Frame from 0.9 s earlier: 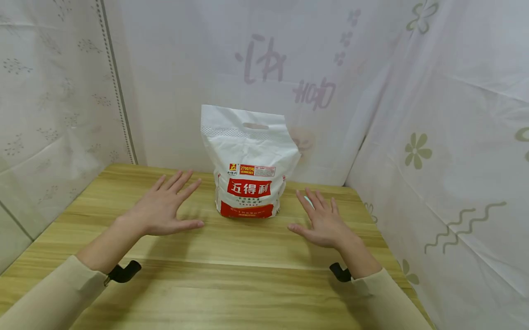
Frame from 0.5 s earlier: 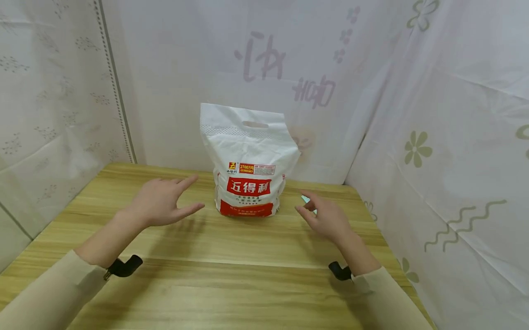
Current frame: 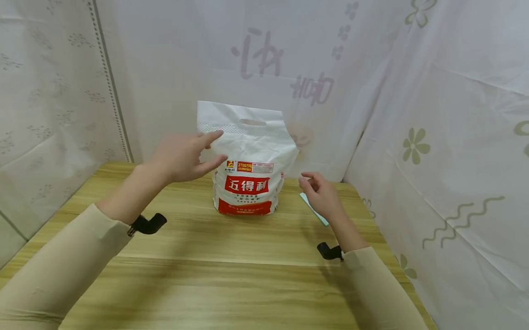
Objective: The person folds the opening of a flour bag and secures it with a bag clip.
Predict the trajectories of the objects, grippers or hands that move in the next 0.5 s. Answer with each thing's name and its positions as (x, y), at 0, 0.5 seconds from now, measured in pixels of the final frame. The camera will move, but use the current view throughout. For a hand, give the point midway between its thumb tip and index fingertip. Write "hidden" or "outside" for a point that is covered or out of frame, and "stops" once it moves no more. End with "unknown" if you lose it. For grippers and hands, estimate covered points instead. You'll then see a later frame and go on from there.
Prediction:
left hand: (233, 147) (265, 110)
right hand: (309, 177) (307, 156)

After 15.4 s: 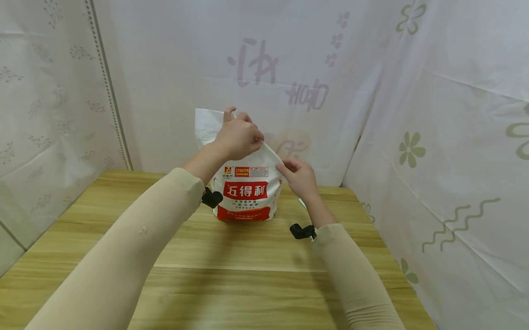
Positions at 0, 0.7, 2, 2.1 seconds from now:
right hand: (286, 164) (288, 167) (293, 172) (293, 172)

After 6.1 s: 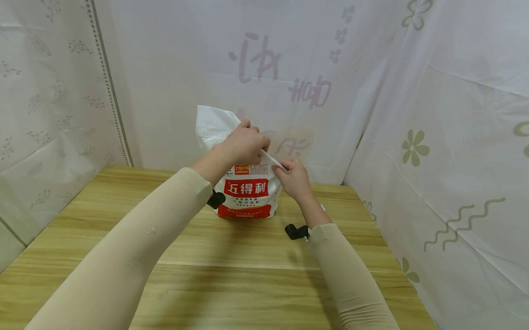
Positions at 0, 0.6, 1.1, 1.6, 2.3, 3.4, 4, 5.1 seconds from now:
left hand: (270, 155) (272, 151) (272, 149) (272, 150) (269, 149) (270, 145) (268, 140) (274, 147)
right hand: (282, 167) (282, 165) (283, 166) (284, 166) (284, 166) (289, 168) (295, 169) (291, 165)

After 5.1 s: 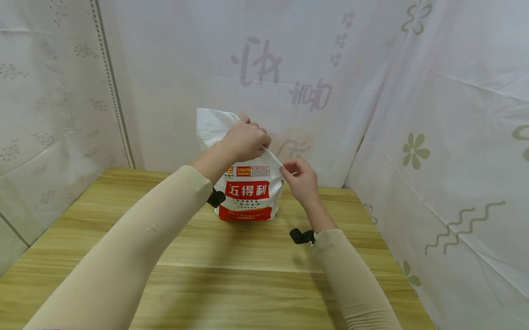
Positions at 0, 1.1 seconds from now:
left hand: (273, 149) (253, 129)

